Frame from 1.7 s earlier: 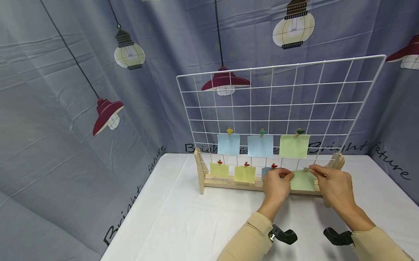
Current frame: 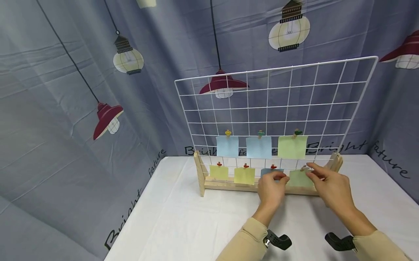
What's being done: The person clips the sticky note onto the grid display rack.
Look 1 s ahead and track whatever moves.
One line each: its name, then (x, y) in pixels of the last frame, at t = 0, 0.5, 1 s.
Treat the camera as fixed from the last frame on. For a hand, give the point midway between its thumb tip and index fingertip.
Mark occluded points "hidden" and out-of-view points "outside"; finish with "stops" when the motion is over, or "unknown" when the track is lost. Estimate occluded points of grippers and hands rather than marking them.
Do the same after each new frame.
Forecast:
left hand: (293, 176) (288, 179) (284, 182)
right hand: (313, 168) (312, 177) (309, 186)

